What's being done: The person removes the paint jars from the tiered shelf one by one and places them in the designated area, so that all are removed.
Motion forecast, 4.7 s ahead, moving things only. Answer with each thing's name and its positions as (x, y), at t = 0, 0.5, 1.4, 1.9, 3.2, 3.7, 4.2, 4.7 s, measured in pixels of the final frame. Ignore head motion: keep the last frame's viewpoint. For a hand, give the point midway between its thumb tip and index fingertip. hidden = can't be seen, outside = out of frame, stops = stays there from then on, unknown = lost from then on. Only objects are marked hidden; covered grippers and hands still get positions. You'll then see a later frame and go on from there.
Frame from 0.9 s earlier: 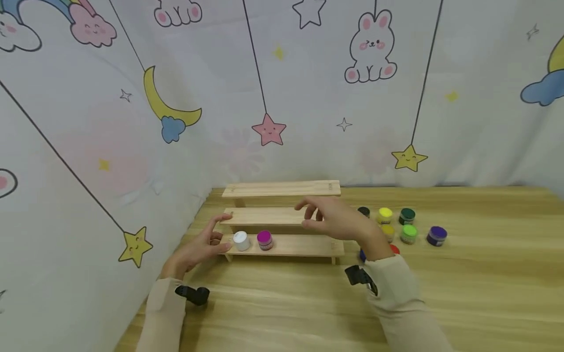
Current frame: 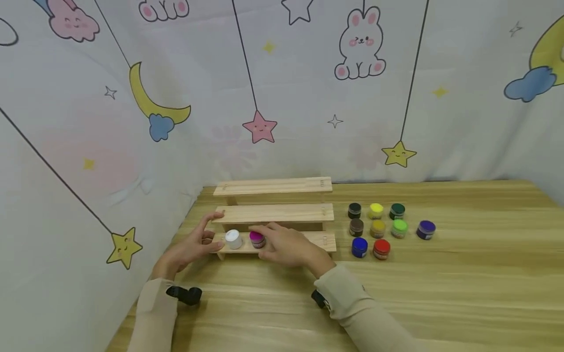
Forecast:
magenta paint jar: (257, 239) (274, 242) (335, 212) (386, 218) (404, 248) stops
right hand: (251, 240) (265, 241) (325, 213) (373, 219) (392, 244) (364, 231) (307, 216) (243, 232)

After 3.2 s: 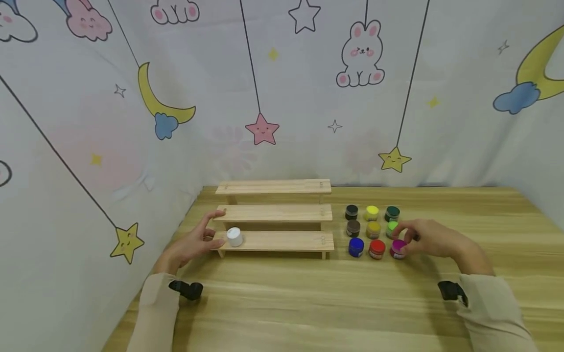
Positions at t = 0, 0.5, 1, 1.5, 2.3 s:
right hand: (387, 244) (361, 231) (307, 216) (245, 229) (226, 235)

